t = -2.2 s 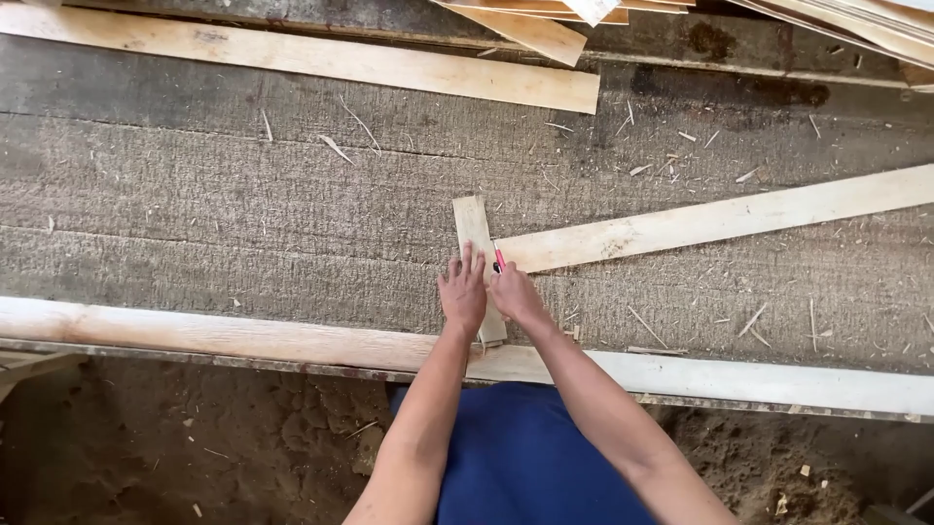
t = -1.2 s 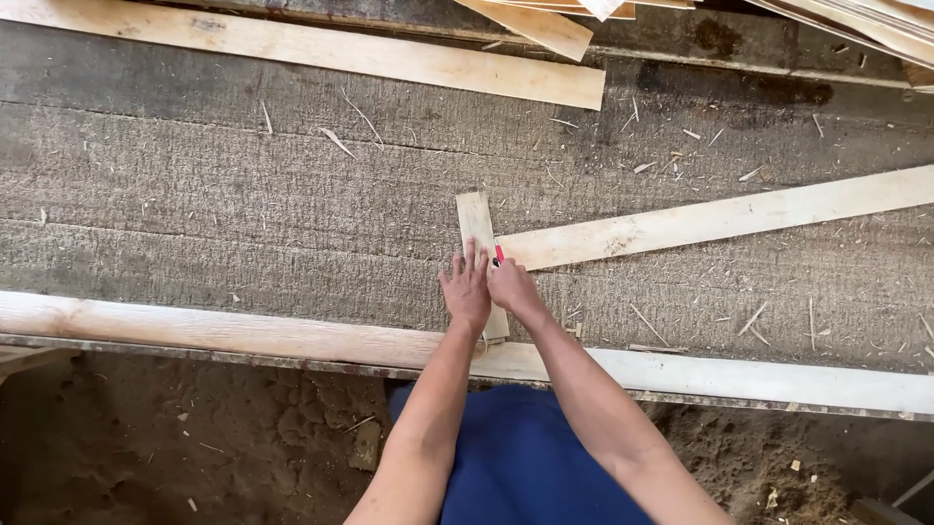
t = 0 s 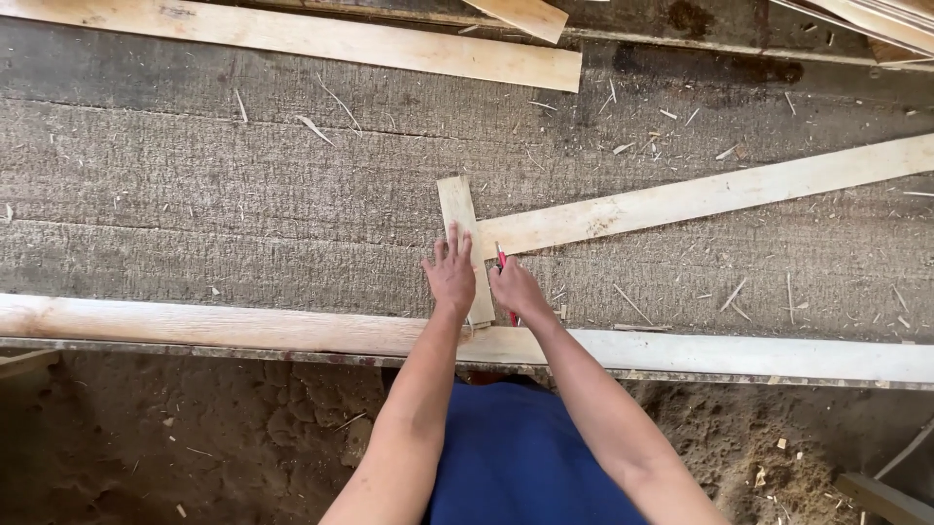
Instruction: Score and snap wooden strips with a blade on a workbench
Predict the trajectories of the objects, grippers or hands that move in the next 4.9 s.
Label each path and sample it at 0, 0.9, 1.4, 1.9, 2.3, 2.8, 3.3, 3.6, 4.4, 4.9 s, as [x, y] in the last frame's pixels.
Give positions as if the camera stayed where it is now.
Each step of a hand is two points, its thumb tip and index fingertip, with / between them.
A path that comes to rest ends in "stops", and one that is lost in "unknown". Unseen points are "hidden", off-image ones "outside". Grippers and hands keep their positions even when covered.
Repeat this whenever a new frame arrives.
red utility knife: [505, 277] [485, 241] [486, 254] [493, 281] [495, 294] [502, 273] [491, 252] stops
right hand: [489, 271]/[503, 274] [475, 247]/[487, 252] [469, 249]/[481, 254] [465, 280]/[483, 286] [479, 290]/[492, 292] [483, 265]/[496, 273] [474, 247]/[487, 251] [474, 245]/[487, 248] [470, 247]/[482, 255] [467, 251]/[482, 259]

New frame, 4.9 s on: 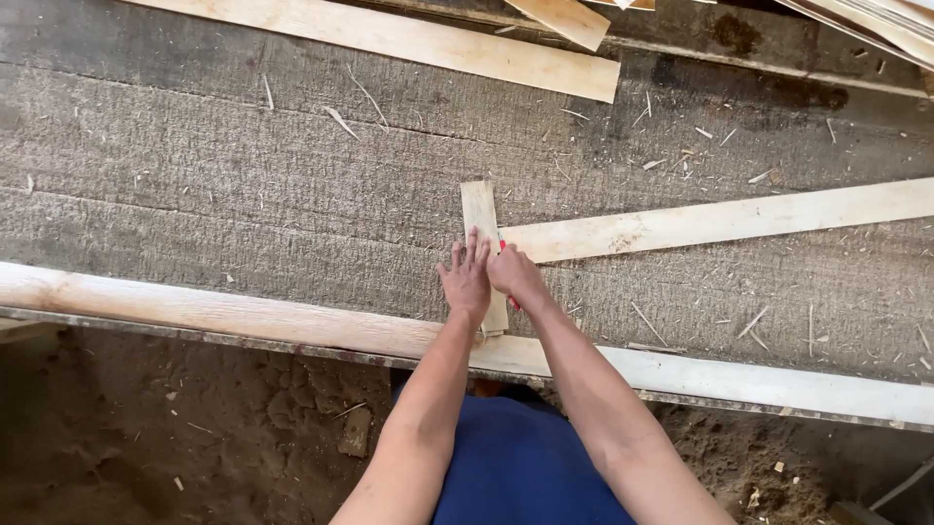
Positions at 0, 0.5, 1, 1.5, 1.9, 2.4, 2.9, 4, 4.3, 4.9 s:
red utility knife: [508, 268] [516, 295] [520, 309] [531, 319] [524, 284] [511, 262] [512, 261] [516, 290] [519, 303] [537, 306]
right hand: [487, 262]/[500, 269] [492, 278]/[508, 284] [500, 295]/[511, 296] [501, 306]/[514, 325] [512, 258]/[510, 288] [498, 249]/[501, 272] [499, 249]/[501, 273] [503, 273]/[500, 305] [505, 283]/[505, 308] [523, 300]/[520, 309]

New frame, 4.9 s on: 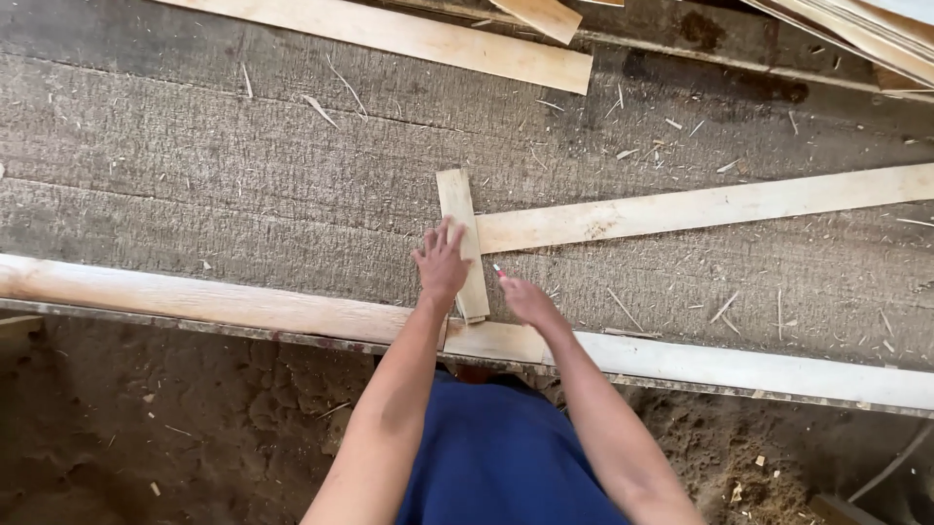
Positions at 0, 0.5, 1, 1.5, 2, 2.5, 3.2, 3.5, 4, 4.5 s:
red utility knife: [508, 283] [537, 287] stops
short wooden guide block: [463, 245] [461, 244] [418, 184] stops
long pale wooden strip: [705, 207] [705, 207] [693, 207] [703, 204] [699, 223] [701, 223] [707, 224] [712, 222] [728, 220] [734, 213]
left hand: [474, 261]/[464, 227] [487, 277]/[444, 243] [424, 232]/[397, 193] [467, 212]/[469, 228] [488, 220]/[486, 233] [493, 214]/[492, 238] [489, 212]/[487, 238] [491, 207]/[491, 242] [490, 195]/[508, 237] [482, 190]/[530, 186]
right hand: [498, 283]/[496, 294] [524, 300]/[527, 283] [526, 261]/[527, 214] [535, 252]/[533, 204] [490, 227]/[495, 234] [488, 219]/[497, 238] [498, 214]/[505, 239] [501, 213]/[508, 238] [510, 209]/[515, 234] [516, 204]/[519, 230]

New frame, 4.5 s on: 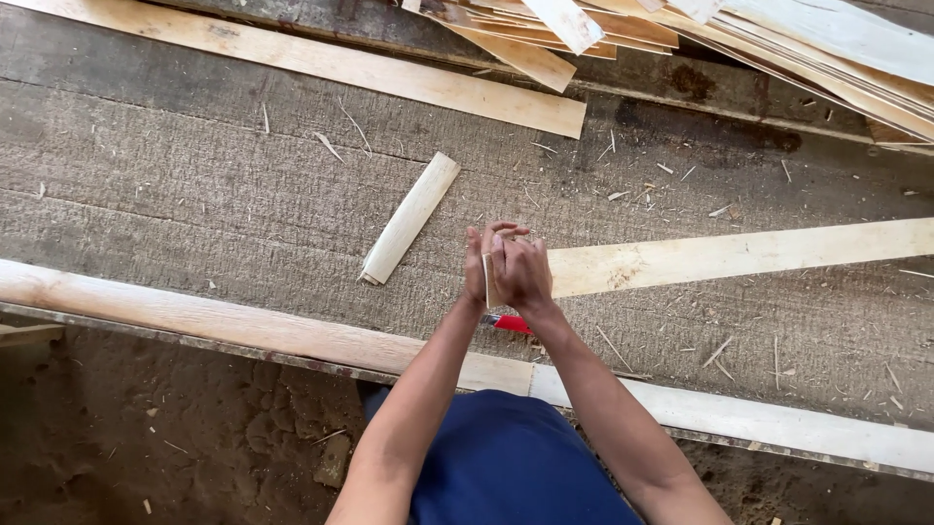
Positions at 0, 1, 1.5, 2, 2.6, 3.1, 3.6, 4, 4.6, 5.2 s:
red utility knife: [514, 324] [514, 324] [514, 324] [514, 324] [514, 324] [514, 324] [514, 324] [507, 319] [515, 323] [458, 255]
long pale wooden strip: [706, 258] [701, 260] [697, 258] [693, 258] [696, 258] [689, 256] [681, 264] [685, 258] [684, 261] [668, 257]
left hand: [466, 226]/[512, 224] [470, 222]/[502, 246] [451, 231]/[483, 233] [501, 283]/[489, 263] [500, 275]/[500, 269] [481, 276]/[484, 257] [464, 263]/[465, 254] [454, 265]/[448, 250] [448, 267]/[447, 258] [444, 270]/[441, 238]
right hand: [498, 240]/[502, 265] [493, 234]/[495, 252] [483, 239]/[493, 257] [482, 234]/[490, 254] [478, 258]/[480, 255] [503, 271]/[499, 260] [492, 275]/[492, 271] [505, 334]/[507, 312] [502, 332]/[506, 322] [462, 270]/[469, 275]

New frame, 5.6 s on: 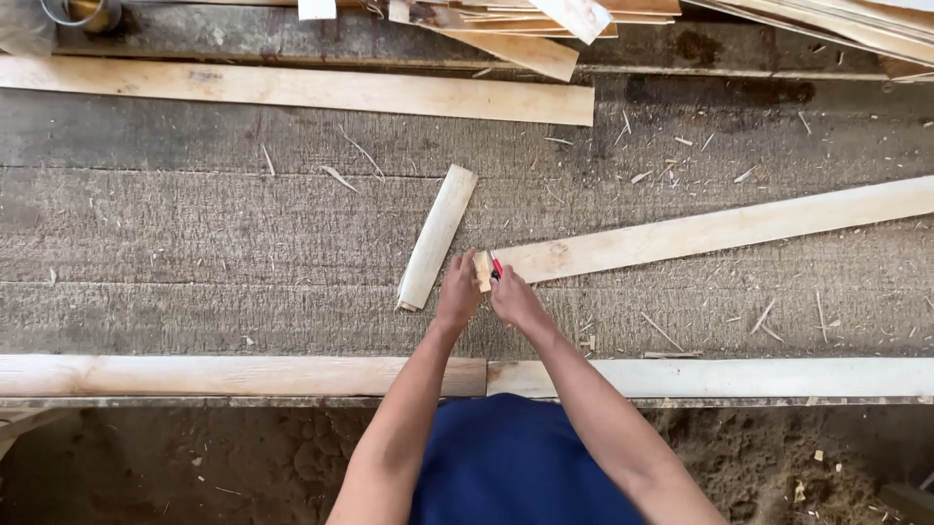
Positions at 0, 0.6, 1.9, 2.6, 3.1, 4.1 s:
red utility knife: [499, 271] [496, 269] [503, 305] [504, 293] [502, 256] [488, 241]
long pale wooden strip: [703, 232] [704, 232] [715, 235] [721, 221] [713, 217] [695, 220]
left hand: [479, 282]/[474, 251] [481, 283]/[471, 253] [483, 282]/[479, 274] [481, 260]/[476, 250] stops
right hand: [486, 286]/[496, 290] [487, 283]/[495, 286] [494, 322]/[501, 322] [493, 309]/[501, 310] [491, 273]/[503, 275] [478, 259]/[488, 261]

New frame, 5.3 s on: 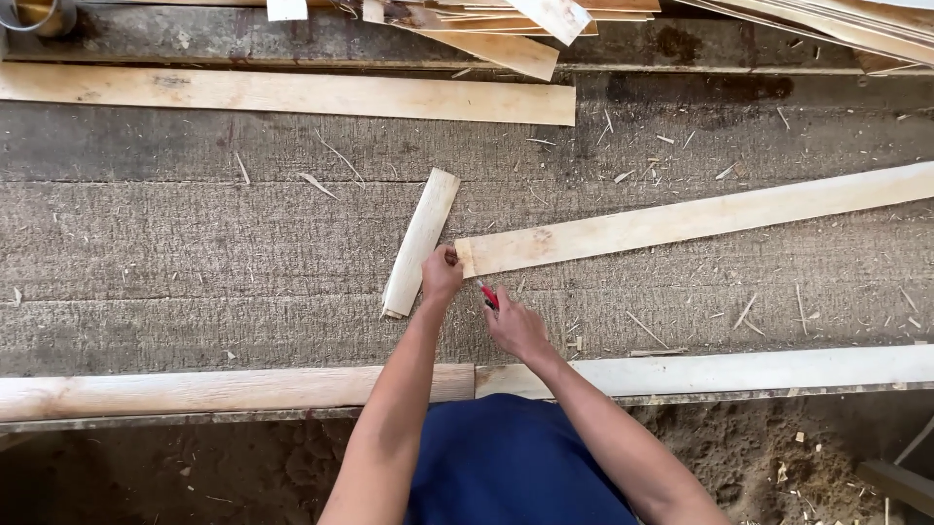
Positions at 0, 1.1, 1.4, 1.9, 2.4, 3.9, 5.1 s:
red utility knife: [492, 299] [513, 323] stops
long pale wooden strip: [695, 219] [699, 245] [712, 242] [712, 237] [719, 236] [726, 237] [697, 235]
small wooden offcut: hidden hidden hidden hidden [478, 265] outside outside
left hand: [465, 265]/[461, 257] [488, 256]/[487, 264] [487, 238]/[493, 275] [493, 236]/[490, 269] [485, 230]/[488, 269] [218, 9]/[273, 5] [379, 254]/[378, 242]
right hand: [485, 308]/[493, 308] [508, 247]/[519, 259] [514, 242]/[522, 258] [519, 237]/[524, 257] [518, 233]/[526, 256] [508, 256]/[519, 280] [542, 206]/[546, 194]

